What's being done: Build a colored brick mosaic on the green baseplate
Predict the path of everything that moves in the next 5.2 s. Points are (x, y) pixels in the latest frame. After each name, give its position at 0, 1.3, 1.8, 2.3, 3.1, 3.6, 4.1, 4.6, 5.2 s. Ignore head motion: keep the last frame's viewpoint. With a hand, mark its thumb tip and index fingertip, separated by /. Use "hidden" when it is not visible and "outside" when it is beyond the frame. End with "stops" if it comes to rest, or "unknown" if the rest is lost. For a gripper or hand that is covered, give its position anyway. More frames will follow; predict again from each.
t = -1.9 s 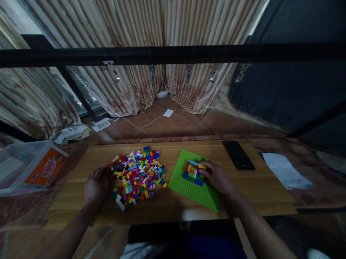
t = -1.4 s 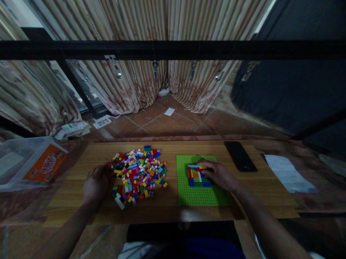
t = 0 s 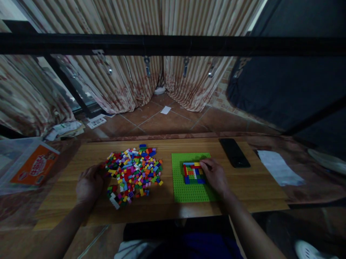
right hand: (201, 163)/(199, 164) (192, 164)/(194, 163) (168, 183)/(168, 178) (165, 184)/(164, 183) (160, 181)/(158, 177) (155, 189)/(150, 186) (152, 189)/(149, 191) (153, 189)/(151, 192) (139, 191)/(136, 192)

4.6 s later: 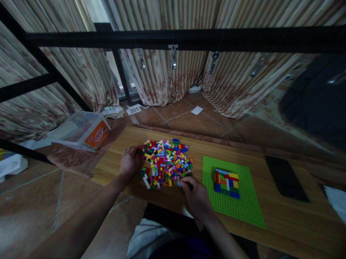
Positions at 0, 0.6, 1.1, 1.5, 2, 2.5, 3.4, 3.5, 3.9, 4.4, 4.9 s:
small blue brick: hidden hidden hidden (177, 183) (226, 173) stops
right hand: (182, 182)/(179, 184) (169, 179)/(166, 179) (167, 176)/(166, 175) (180, 176)/(176, 176) (230, 173)/(226, 173) (228, 173)/(227, 174) (229, 173)/(227, 172) (230, 174)/(227, 173) (232, 172)/(230, 170) (225, 180)/(222, 178) (190, 182)/(186, 179)

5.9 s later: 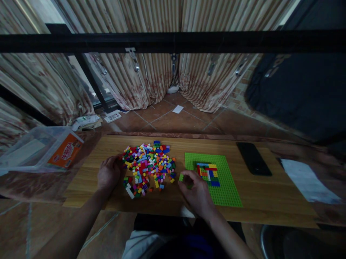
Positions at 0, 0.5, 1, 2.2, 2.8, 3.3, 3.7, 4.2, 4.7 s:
small lime green brick: (181, 178) (189, 178) (209, 174) (201, 168) (199, 165) (198, 164) (200, 165) (201, 165) (203, 165)
right hand: (181, 182)/(179, 177) (190, 182)/(187, 175) (211, 177)/(207, 170) (204, 170)/(199, 171) (200, 162)/(198, 163) (198, 163)/(197, 165) unknown

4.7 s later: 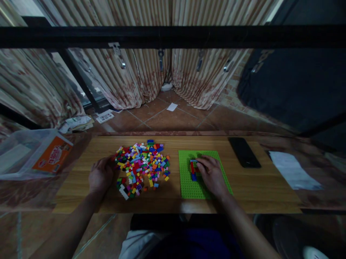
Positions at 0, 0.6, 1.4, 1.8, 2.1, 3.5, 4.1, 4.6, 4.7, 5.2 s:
small orange brick: hidden hidden (168, 158) (168, 158) (168, 158) (168, 158) (167, 158) (178, 162) (189, 166) (199, 164)
right hand: (198, 164)/(196, 160) (193, 161)/(194, 160) (219, 165)/(214, 164) (181, 188)/(177, 186) (167, 186)/(163, 184) (171, 164)/(167, 164) (169, 160)/(164, 159) (180, 166)/(174, 161) (191, 168)/(185, 163) (201, 164)/(197, 161)

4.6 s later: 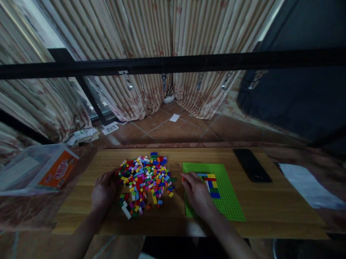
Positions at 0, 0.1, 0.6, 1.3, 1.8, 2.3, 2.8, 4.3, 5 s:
small orange brick: (183, 177) (194, 181) (205, 178) (204, 178) (204, 180) (204, 179) stops
right hand: (185, 181)/(179, 176) (197, 183)/(190, 178) (207, 179)/(203, 175) (206, 178)/(203, 175) (209, 180)/(204, 176) (205, 180)/(201, 177) (203, 180)/(201, 183) (202, 174)/(201, 174) (220, 169)/(214, 169)

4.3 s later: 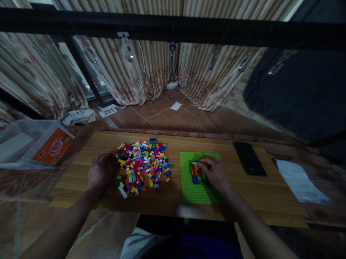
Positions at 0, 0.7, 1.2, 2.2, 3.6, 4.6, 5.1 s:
long white brick: (123, 192) (123, 192) (123, 192) (121, 190) (173, 172) (203, 169) (202, 168)
right hand: (199, 163)/(198, 163) (218, 159)/(212, 159) (201, 186)/(197, 182) (122, 201)/(118, 198) (175, 171)/(170, 171) (209, 169)/(206, 169) (207, 168)/(205, 167)

